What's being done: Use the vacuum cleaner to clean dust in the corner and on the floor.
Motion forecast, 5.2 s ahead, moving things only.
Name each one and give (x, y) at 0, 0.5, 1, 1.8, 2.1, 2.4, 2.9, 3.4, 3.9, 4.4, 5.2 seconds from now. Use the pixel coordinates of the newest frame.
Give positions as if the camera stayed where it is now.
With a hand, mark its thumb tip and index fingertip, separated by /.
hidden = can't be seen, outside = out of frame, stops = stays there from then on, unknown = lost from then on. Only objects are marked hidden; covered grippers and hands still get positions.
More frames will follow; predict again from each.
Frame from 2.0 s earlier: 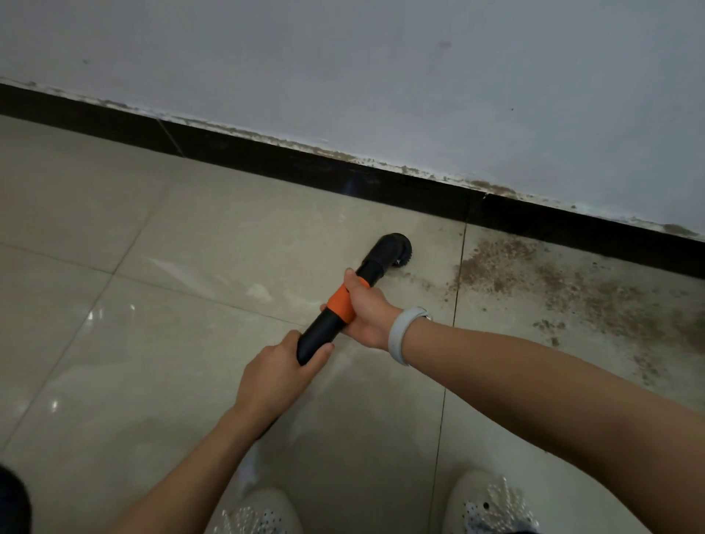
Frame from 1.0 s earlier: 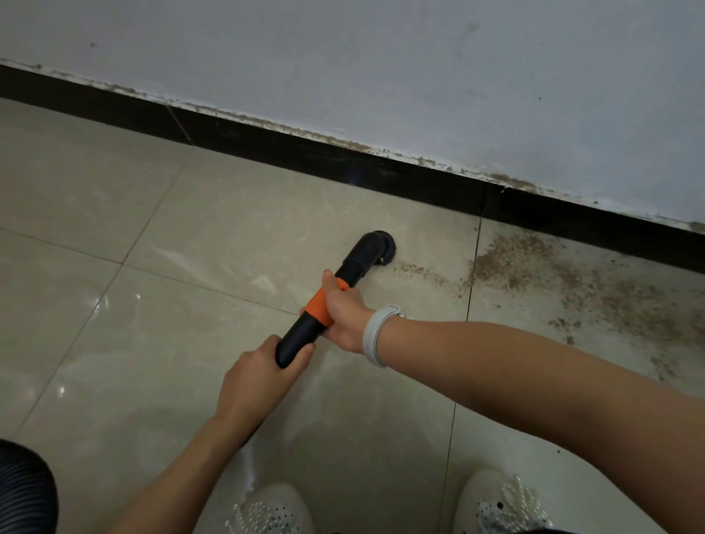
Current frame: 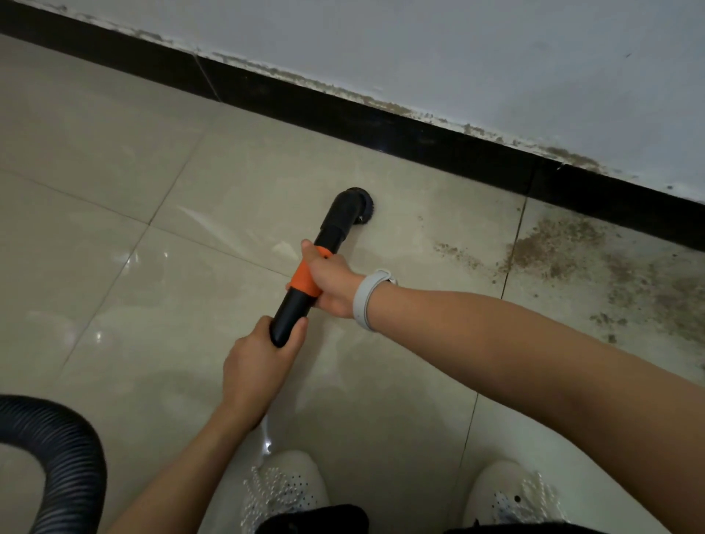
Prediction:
black vacuum hose handle with orange collar and round brush: (308, 275) (360, 304) (364, 270) (400, 237) (441, 242) (465, 245) (427, 281) (432, 315) (453, 284) (437, 345) (362, 310)
left hand: (300, 319)/(281, 339) (342, 344)/(316, 353) (354, 311)/(329, 327) (389, 274)/(365, 285) (428, 278)/(400, 286) (449, 276)/(421, 287) (409, 318)/(384, 327) (409, 350)/(382, 353) (436, 320)/(405, 325) (411, 384)/(380, 379) (346, 351)/(326, 367)
right hand: (299, 241)/(305, 259) (365, 271)/(362, 289) (364, 239)/(363, 257) (403, 205)/(400, 225) (449, 213)/(442, 232) (471, 215)/(465, 234) (437, 248)/(432, 268) (444, 283)/(434, 299) (462, 251)/(451, 270) (450, 311)/(436, 323) (369, 274)/(368, 292)

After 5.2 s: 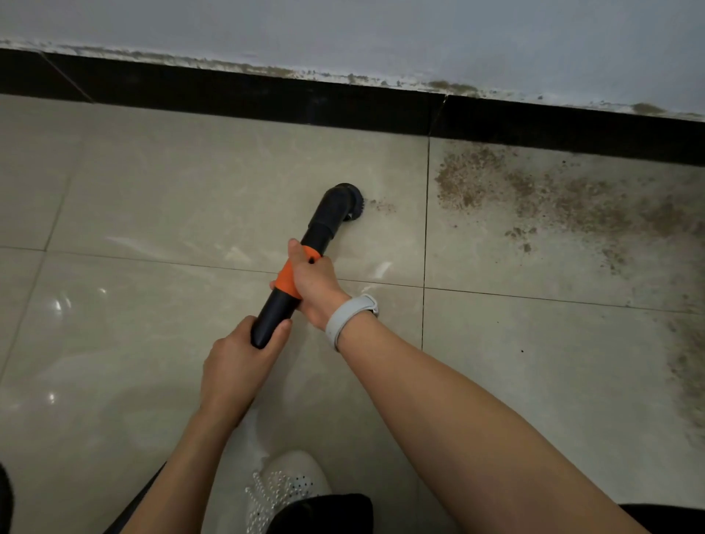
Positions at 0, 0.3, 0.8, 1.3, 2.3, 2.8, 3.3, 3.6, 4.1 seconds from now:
black vacuum hose handle with orange collar and round brush: (291, 277) (319, 270) (324, 275) (359, 283) (389, 225) (399, 195) (417, 203) (441, 201) (487, 202)
left hand: (284, 320)/(268, 342) (310, 312)/(293, 331) (316, 319)/(294, 337) (349, 325)/(326, 343) (386, 261)/(367, 283) (396, 231)/(378, 244) (417, 239)/(395, 254) (435, 237)/(413, 252) (481, 237)/(454, 248)
right hand: (288, 242)/(294, 260) (318, 235)/(322, 253) (322, 241)/(326, 259) (363, 249)/(363, 266) (391, 191)/(392, 213) (401, 165)/(400, 187) (421, 172)/(415, 194) (443, 170)/(434, 193) (491, 176)/(479, 194)

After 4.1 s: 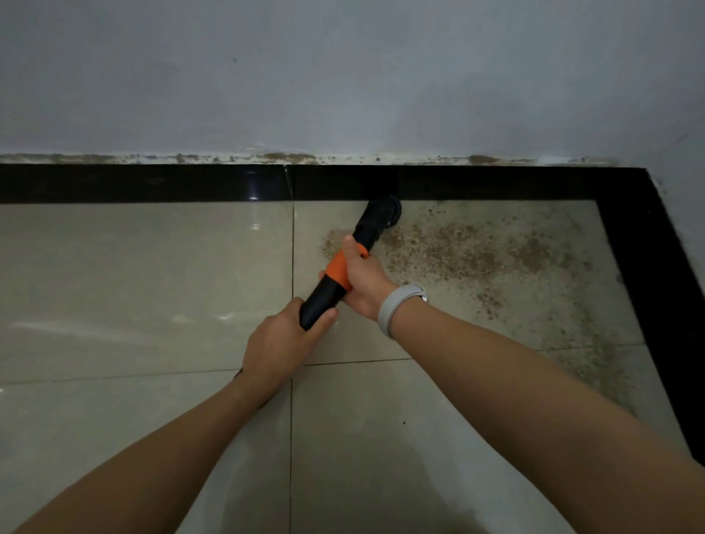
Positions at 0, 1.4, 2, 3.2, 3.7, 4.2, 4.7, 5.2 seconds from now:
black vacuum hose handle with orange collar and round brush: (340, 268) (447, 247) (267, 284) (284, 298) (324, 292) (359, 286) (402, 281) (471, 270)
left hand: (333, 308)/(308, 323) (438, 282)/(407, 291) (259, 330)/(245, 352) (276, 341)/(261, 366) (318, 333)/(301, 355) (353, 327)/(333, 347) (396, 318)/(371, 336) (464, 303)/(436, 317)
right hand: (343, 239)/(339, 257) (449, 218)/(438, 238) (257, 251)/(268, 270) (277, 263)/(286, 282) (319, 259)/(323, 276) (357, 253)/(356, 272) (405, 249)/(397, 266) (475, 242)/(466, 260)

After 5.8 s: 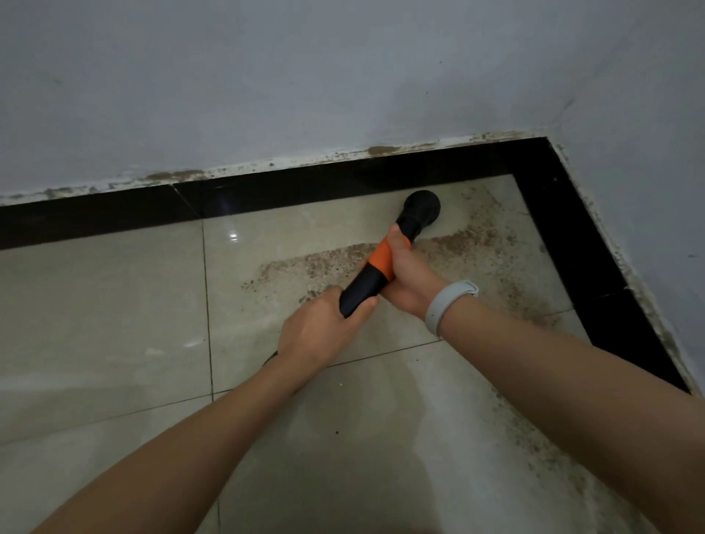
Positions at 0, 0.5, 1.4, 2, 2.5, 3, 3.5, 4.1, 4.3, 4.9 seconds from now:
black vacuum hose handle with orange collar and round brush: (383, 258) (199, 350) (75, 508) (164, 429) (198, 424) (213, 397) (222, 359) (272, 339) (276, 334) (376, 311)
left hand: (368, 297)/(342, 310) (189, 400)/(171, 425) outside (154, 464)/(129, 494) (186, 458)/(167, 486) (209, 429)/(192, 459) (221, 389)/(210, 419) (267, 367)/(254, 395) (271, 360)/(255, 389) (362, 351)/(341, 371)
right hand: (382, 227)/(376, 248) (189, 313)/(200, 329) (67, 467)/(72, 485) (162, 387)/(170, 403) (197, 382)/(205, 395) (209, 357)/(214, 375) (219, 324)/(224, 343) (272, 306)/(276, 322) (276, 300)/(280, 316) (377, 276)/(376, 293)

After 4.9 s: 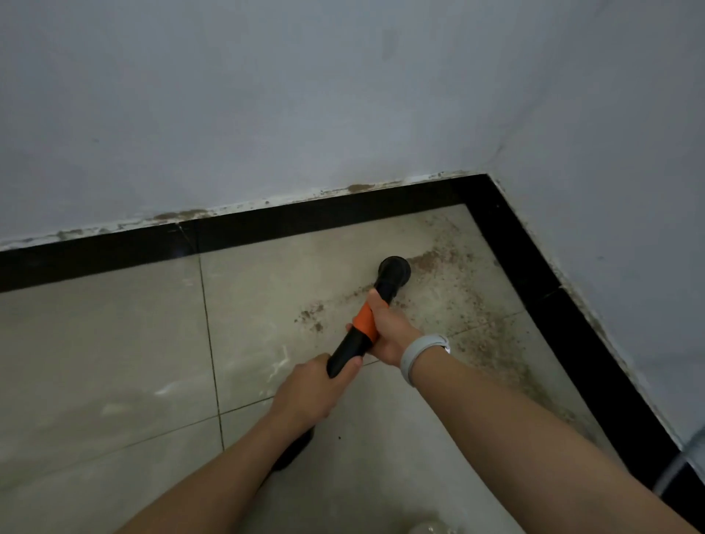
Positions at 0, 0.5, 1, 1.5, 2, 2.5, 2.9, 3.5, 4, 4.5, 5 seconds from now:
black vacuum hose handle with orange collar and round brush: (367, 322) (341, 321) (379, 300) (385, 293) (411, 299) (358, 333) (331, 341) (380, 314) (345, 357) (420, 341) (342, 288)
left hand: (359, 355)/(341, 377) (324, 355)/(304, 377) (358, 345)/(332, 368) (361, 342)/(335, 358) (380, 352)/(352, 362) (277, 364)/(265, 370) (258, 401)/(222, 355) (267, 394)/(227, 346) stops
right hand: (365, 292)/(363, 309) (341, 297)/(335, 312) (376, 278)/(370, 296) (373, 280)/(370, 296) (398, 288)/(395, 303) (342, 321)/(343, 336) (307, 335)/(318, 344) (360, 331)/(368, 320) (338, 376)/(337, 340) (403, 350)/(414, 326) (336, 301)/(343, 279)

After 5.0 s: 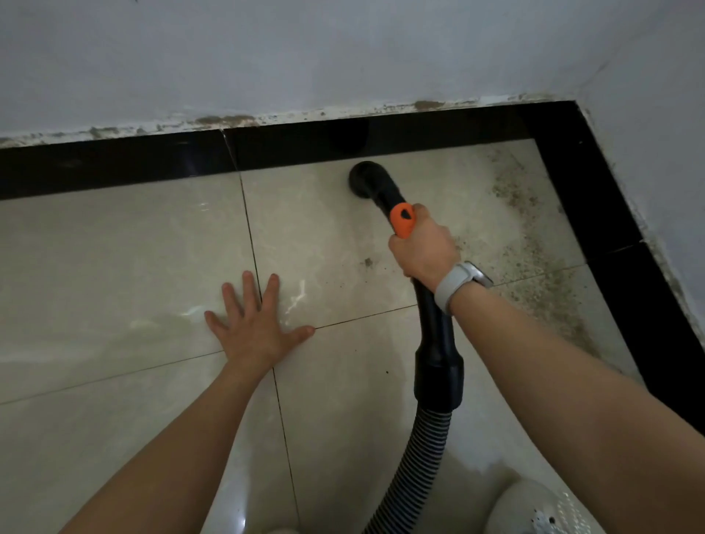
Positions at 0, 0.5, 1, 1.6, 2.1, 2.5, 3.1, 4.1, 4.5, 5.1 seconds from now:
black vacuum hose handle with orange collar and round brush: (403, 221) (426, 282) (449, 321) (420, 378) (441, 362) (413, 366) (445, 343) (516, 436) (459, 412) (502, 385)
left hand: (315, 324)/(272, 271) (310, 325)/(269, 272) (295, 326)/(263, 280) (290, 330)/(265, 287) (344, 314)/(329, 299) (374, 304)/(345, 292) (391, 315)/(360, 298) (334, 448)/(305, 376) (335, 449)/(305, 372) (362, 429)/(340, 369)
right hand: (397, 235)/(404, 211) (419, 295)/(424, 259) (447, 334)/(454, 289) (425, 387)/(424, 335) (423, 373)/(441, 345) (398, 386)/(422, 370) (453, 385)/(462, 373) (543, 480)/(549, 462) (492, 453)/(495, 429) (520, 434)/(525, 414)

